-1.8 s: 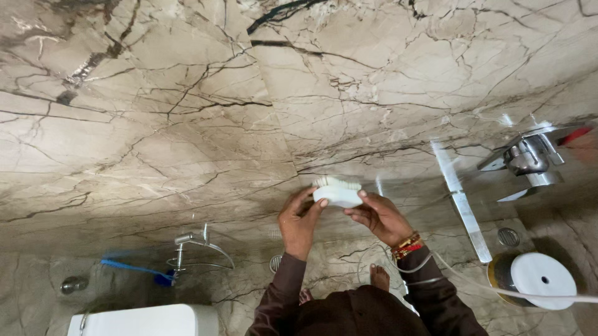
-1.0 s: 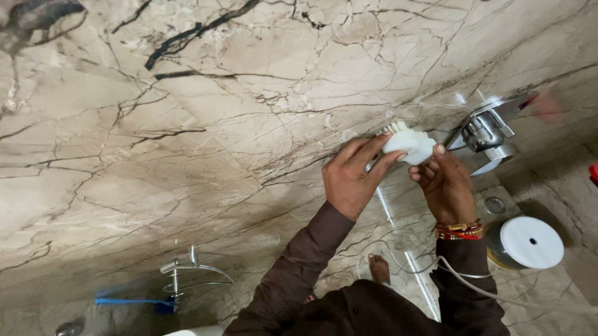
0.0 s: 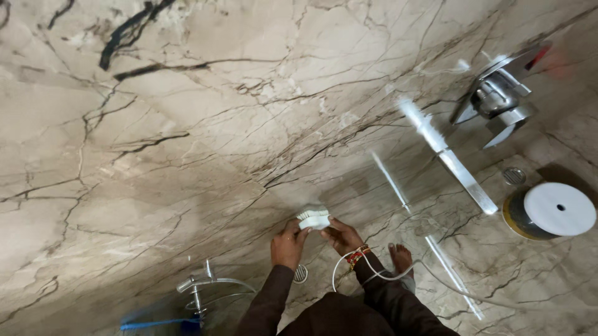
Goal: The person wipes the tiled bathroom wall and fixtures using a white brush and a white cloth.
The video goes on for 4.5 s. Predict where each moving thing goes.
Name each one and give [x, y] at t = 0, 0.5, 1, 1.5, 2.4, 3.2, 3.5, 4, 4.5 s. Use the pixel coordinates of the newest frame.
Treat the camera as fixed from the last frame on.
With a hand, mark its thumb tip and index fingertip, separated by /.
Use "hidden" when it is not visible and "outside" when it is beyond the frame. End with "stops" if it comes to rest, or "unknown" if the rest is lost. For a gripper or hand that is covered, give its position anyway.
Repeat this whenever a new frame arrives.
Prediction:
white scrub brush: [314, 219] [429, 148] [390, 178] [408, 154] [478, 62] [402, 138] [435, 64] [326, 187] [434, 81]
left hand: [309, 229]/[299, 221] [421, 159]/[408, 152] [385, 186]/[373, 180] [480, 136]/[461, 136] [437, 98]/[421, 80] [381, 158]/[368, 141] [402, 95]/[384, 69] [305, 207]/[294, 195] [415, 99]/[394, 75]
right hand: [330, 214]/[322, 216] [450, 153]/[445, 151] [408, 174]/[399, 178] [499, 135]/[488, 135] [520, 55]/[528, 48] [428, 142]/[431, 130] [471, 83]/[484, 59] [350, 194]/[358, 177] [465, 102]/[473, 72]

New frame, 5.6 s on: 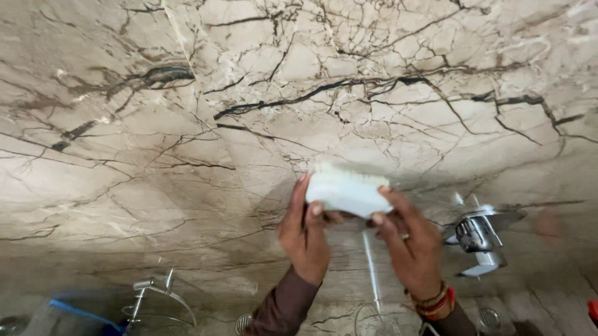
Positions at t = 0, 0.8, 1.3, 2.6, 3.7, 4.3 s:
white scrub brush: [349, 191] [362, 219] [507, 194] outside [566, 210] [562, 207]
left hand: [314, 203]/[305, 174] [338, 231]/[329, 205] [482, 205]/[472, 171] [592, 217]/[589, 186] [554, 223]/[552, 198] [545, 222]/[535, 197]
right hand: [382, 215]/[384, 189] [379, 241]/[386, 216] [515, 219]/[544, 191] outside [581, 228]/[592, 207] [578, 223]/[586, 200]

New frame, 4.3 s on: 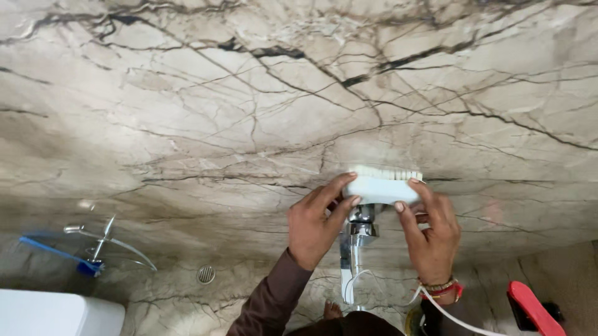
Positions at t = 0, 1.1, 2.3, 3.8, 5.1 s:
white scrub brush: [383, 188] [314, 169] [301, 181] [224, 125] [545, 89]
left hand: [358, 201]/[352, 175] [314, 204]/[302, 183] [300, 209]/[292, 189] [193, 159]/[175, 142] [456, 149]/[445, 110]
right hand: [402, 206]/[413, 183] [304, 186]/[292, 159] [299, 196]/[293, 171] [264, 153]/[256, 114] [556, 122]/outside

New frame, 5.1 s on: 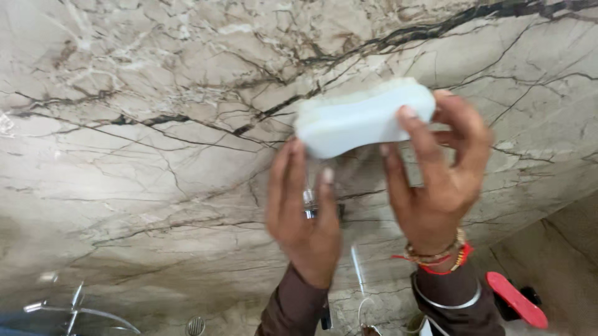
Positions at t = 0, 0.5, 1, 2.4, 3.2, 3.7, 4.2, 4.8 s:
white scrub brush: [364, 119] [509, 96] [239, 182] [291, 214] [343, 227] [353, 188] [343, 221] [357, 193]
left hand: [321, 174]/[298, 146] [497, 157]/[457, 117] [254, 205]/[199, 198] [297, 246]/[266, 229] [305, 254]/[303, 241] [264, 263]/[263, 249] [274, 267]/[275, 256] [340, 288]/[342, 280]
right hand: [388, 141]/[404, 114] [493, 137]/[534, 112] [270, 198]/[259, 176] [314, 232]/[296, 221] [331, 245]/[350, 228] [332, 207]/[364, 185] [327, 237]/[349, 224] [341, 214]/[364, 186]

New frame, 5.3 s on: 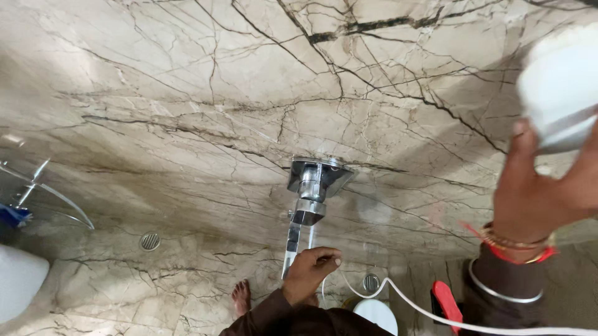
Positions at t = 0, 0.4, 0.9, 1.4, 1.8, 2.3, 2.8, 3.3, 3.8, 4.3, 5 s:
white scrub brush: [561, 89] [378, 205] [556, 145] [405, 206] [403, 211] [469, 171] [349, 205] [407, 167] [354, 196] [396, 188] [383, 212]
left hand: [339, 262]/[340, 253] [363, 227]/[363, 217] [536, 162]/[518, 153] [380, 213]/[383, 209] [373, 217]/[388, 215] [420, 190]/[449, 189] [332, 217]/[344, 220] [369, 190]/[390, 188] [332, 217]/[344, 213] [369, 211]/[381, 210] [356, 223]/[364, 224]
right hand: [498, 142]/[592, 124] [386, 220]/[384, 205] [548, 182]/[592, 170] [413, 223]/[416, 208] [420, 225]/[433, 203] [471, 176]/[505, 161] [343, 217]/[359, 198] [399, 177]/[432, 156] [347, 210]/[366, 190] [388, 199]/[416, 180] [380, 219]/[407, 206]

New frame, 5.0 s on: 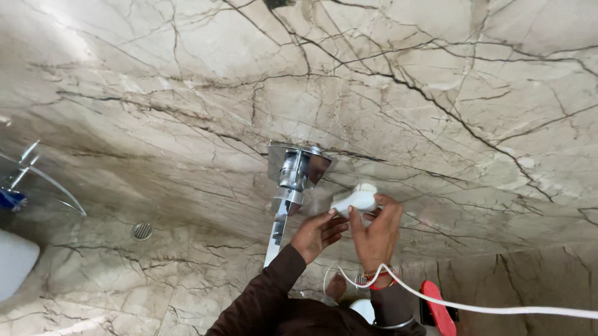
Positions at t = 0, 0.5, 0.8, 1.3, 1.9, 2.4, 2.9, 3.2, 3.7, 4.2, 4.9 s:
white scrub brush: [356, 201] [470, 174] [422, 186] [361, 209] outside [423, 196] [442, 205] [593, 198] [434, 209] [504, 217] [487, 217]
left hand: [330, 212]/[339, 214] [425, 192]/[431, 193] [385, 201]/[390, 200] [340, 217]/[343, 219] [561, 201]/[555, 201] [389, 211]/[395, 211] [411, 215]/[415, 218] [539, 212]/[529, 213] [406, 219]/[407, 220] [474, 226]/[470, 228] [451, 223]/[453, 225]
right hand: [350, 207]/[378, 195] [472, 181]/[522, 172] [421, 194]/[463, 185] [362, 216]/[387, 209] outside [428, 206]/[465, 194] [443, 209]/[478, 202] [589, 201]/outside [436, 214]/[467, 208] [509, 223]/[544, 220] [497, 220]/[531, 219]

